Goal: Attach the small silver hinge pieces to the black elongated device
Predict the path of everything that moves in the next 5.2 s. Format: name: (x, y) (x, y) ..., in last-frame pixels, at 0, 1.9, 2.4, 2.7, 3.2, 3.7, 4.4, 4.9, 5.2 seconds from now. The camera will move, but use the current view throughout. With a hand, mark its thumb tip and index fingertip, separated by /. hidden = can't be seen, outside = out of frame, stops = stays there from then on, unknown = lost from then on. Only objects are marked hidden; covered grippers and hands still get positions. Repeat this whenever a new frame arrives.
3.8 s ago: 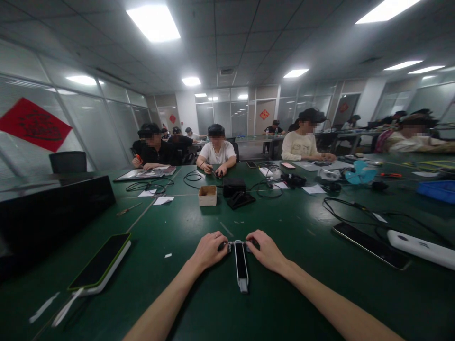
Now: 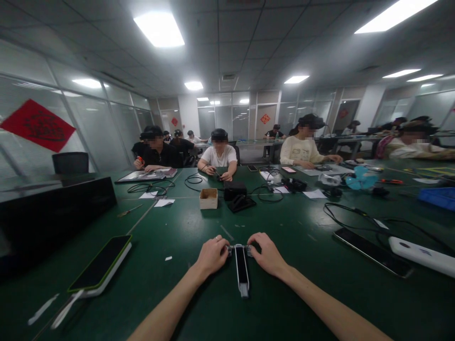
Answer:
black elongated device with silver frame: (242, 269) hidden hidden hidden hidden hidden (316, 224) stops
small silver hinge pieces: (250, 252) (295, 213) stops
right hand: (252, 246)/(248, 246) (299, 211)/(299, 212) unknown

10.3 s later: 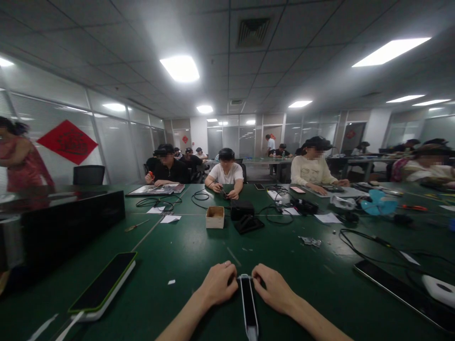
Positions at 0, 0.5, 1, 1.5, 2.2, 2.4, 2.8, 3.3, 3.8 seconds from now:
right hand: (255, 278)/(254, 282) (259, 280)/(256, 280) (258, 279)/(257, 282) (257, 279)/(255, 279) (260, 274)/(257, 270) (285, 248)/(286, 240) (317, 232)/(329, 235) (313, 227)/(317, 228) (288, 232)/(287, 227)

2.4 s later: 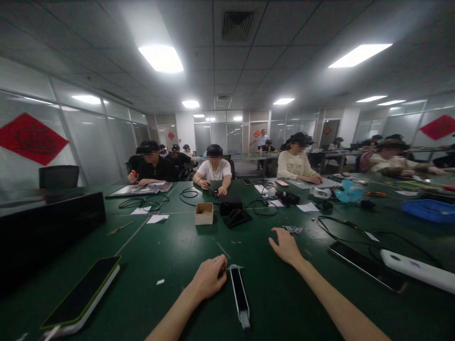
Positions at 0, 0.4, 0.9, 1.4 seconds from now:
right hand: (271, 239)/(272, 232) (299, 221)/(309, 224) (296, 218)/(299, 218) (274, 224)/(273, 219)

